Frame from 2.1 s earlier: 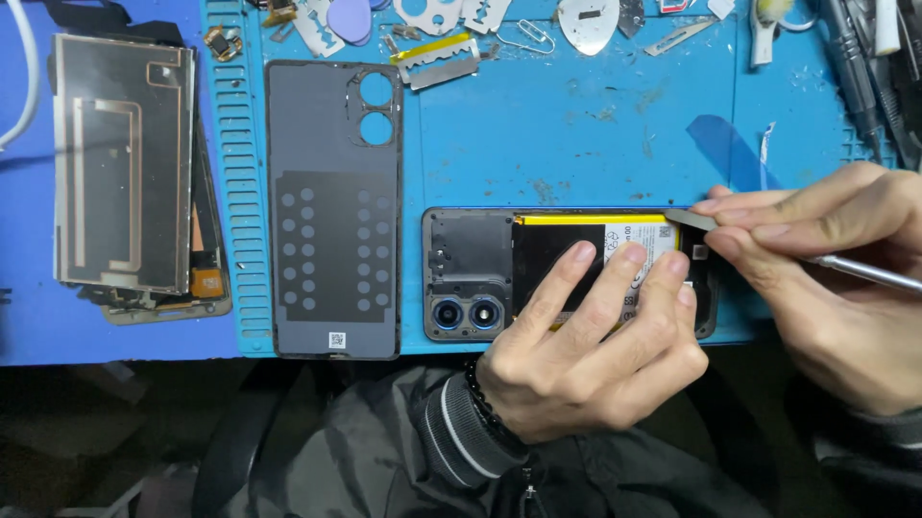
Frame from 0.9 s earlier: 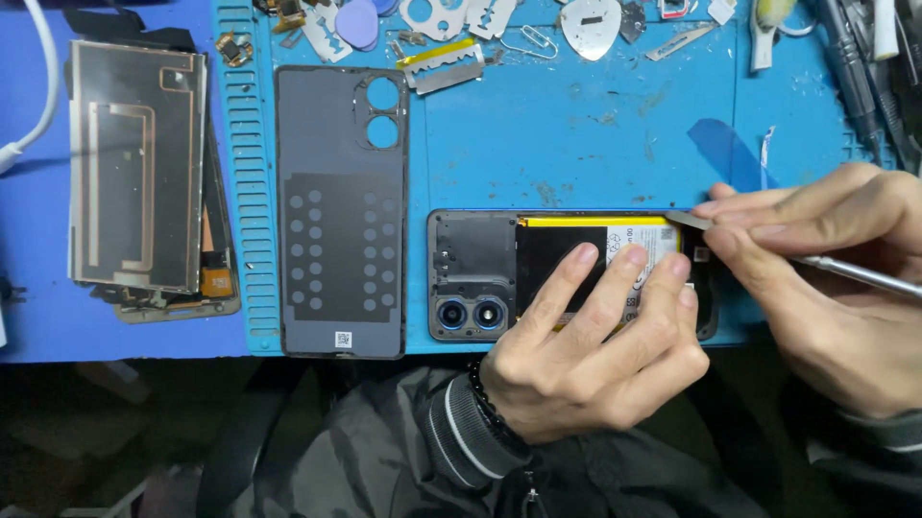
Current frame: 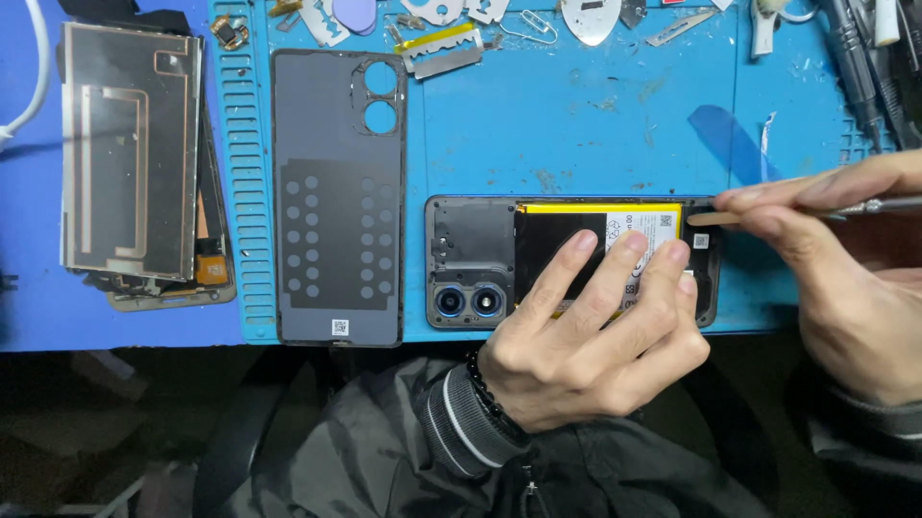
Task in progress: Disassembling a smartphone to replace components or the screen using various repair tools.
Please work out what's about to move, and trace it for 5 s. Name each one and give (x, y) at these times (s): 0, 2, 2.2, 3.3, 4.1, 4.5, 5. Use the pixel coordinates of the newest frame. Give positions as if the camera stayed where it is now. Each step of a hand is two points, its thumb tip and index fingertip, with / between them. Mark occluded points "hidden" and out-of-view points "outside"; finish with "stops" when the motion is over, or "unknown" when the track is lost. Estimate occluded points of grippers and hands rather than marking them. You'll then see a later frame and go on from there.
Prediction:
metal scraper tool with flat blade: (857, 210) hidden (886, 171) (847, 214) (833, 212) (853, 234) (831, 252)

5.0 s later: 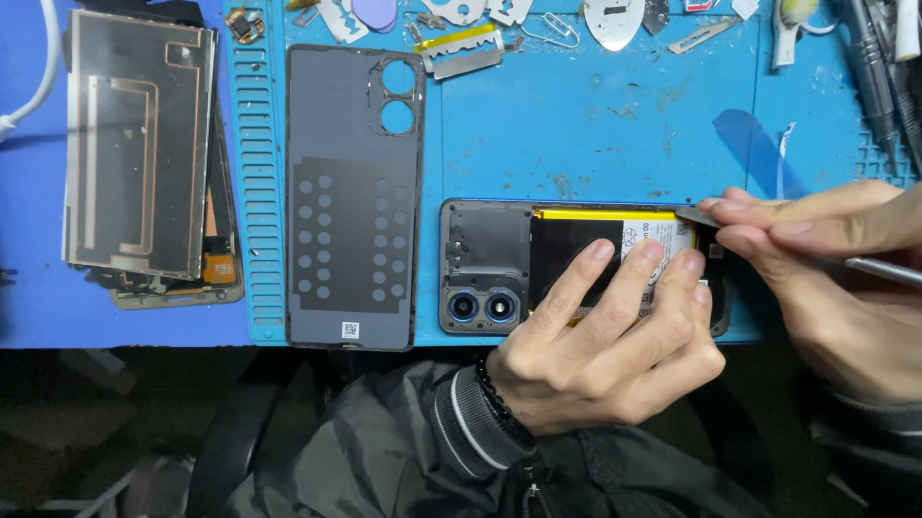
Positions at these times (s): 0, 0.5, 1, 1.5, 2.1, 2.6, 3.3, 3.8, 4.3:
metal scraper tool with flat blade: (853, 263) (856, 260) (855, 250) (852, 249) (832, 249) (840, 248) stops
right hand: (742, 225)/(754, 239) (741, 231)/(747, 247) (737, 222)/(738, 235) (728, 219)/(754, 230) (723, 220)/(753, 234) (726, 224)/(770, 225) (717, 227)/(784, 223) (719, 236)/(782, 230) (715, 232)/(778, 225)

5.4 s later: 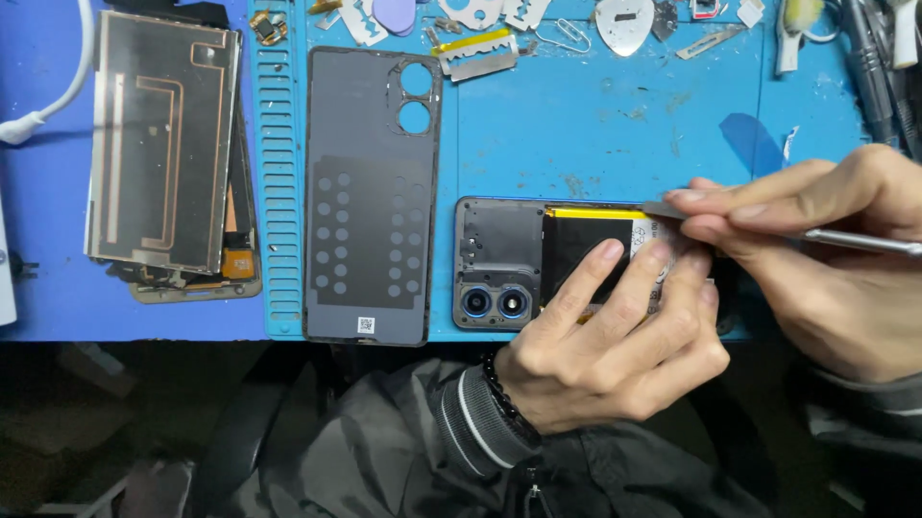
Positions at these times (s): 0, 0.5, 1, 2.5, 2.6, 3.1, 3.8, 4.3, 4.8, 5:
metal scraper tool with flat blade: (818, 236) (825, 237) (839, 237) (840, 221) (837, 223) (854, 237) (867, 254) (823, 242) (831, 244) (803, 235)
left hand: (696, 287)/(697, 295) (699, 289)/(699, 294) (706, 285)/(702, 295) (694, 268)/(746, 265) (699, 269)/(753, 271) (701, 279)/(751, 271) (712, 323)/(724, 307) (691, 311)/(697, 310) (694, 307)/(699, 302) (689, 301)/(694, 303)
right hand: (720, 232)/(773, 215) (721, 233)/(785, 218) (730, 229)/(775, 227) (694, 218)/(719, 232) (698, 221)/(719, 237) (703, 229)/(732, 244) (699, 235)/(737, 238) (689, 235)/(745, 246) (695, 234)/(754, 234) (696, 234)/(761, 227)

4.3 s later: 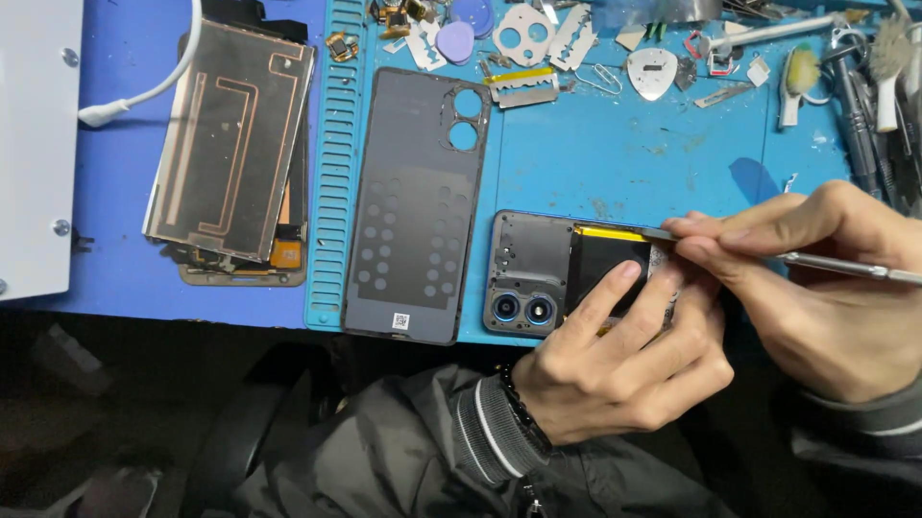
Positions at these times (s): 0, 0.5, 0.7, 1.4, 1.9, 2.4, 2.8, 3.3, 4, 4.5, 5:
metal scraper tool with flat blade: (814, 262) (820, 265) (796, 258) (799, 268) (786, 267) (832, 270) (805, 266) (790, 264) (796, 255) (779, 252) (758, 249)
right hand: (699, 255)/(749, 264) (702, 256)/(755, 256) (703, 256)/(760, 250) (704, 264)/(745, 261) (690, 263)/(732, 261) (731, 265)/(784, 257) (711, 263)/(755, 255) (686, 257)/(736, 258) (688, 247)/(741, 252) (673, 244)/(722, 254) (660, 245)/(705, 247)

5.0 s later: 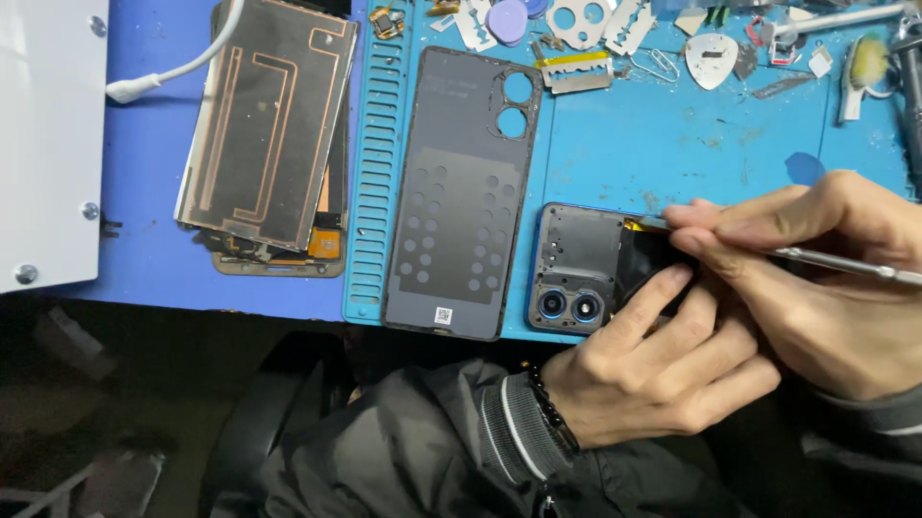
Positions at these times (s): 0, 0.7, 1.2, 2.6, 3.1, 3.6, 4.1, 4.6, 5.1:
metal scraper tool with flat blade: (812, 258) (847, 217) (859, 281) (799, 322) (746, 326) (786, 296) (775, 337) (805, 289) (757, 310)
left hand: (747, 328)/(755, 331) (743, 335)/(753, 314) (738, 348)/(768, 310) (687, 340)/(713, 318) (695, 332)/(711, 337) (694, 330)/(711, 330) (692, 328)/(710, 333) (693, 325)/(710, 329) (696, 328)/(702, 344)
right hand: (703, 246)/(755, 251) (768, 207)/(810, 186) (759, 245)/(796, 251) (683, 279)/(705, 272) (662, 290)/(654, 280) (683, 268)/(701, 264) (688, 322)/(697, 305) (706, 261)/(698, 264) (679, 298)/(692, 290)

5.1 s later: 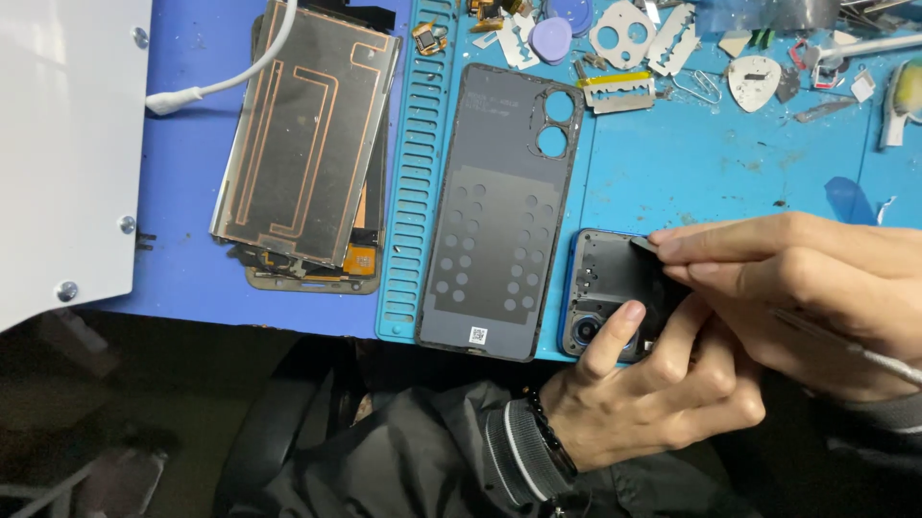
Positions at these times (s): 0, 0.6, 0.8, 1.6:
metal scraper tool with flat blade: (795, 321) (820, 313) (785, 321) (778, 330)
right hand: (712, 306)/(726, 299) (715, 296)/(733, 294) (700, 300)/(711, 298) (694, 308)/(689, 295)

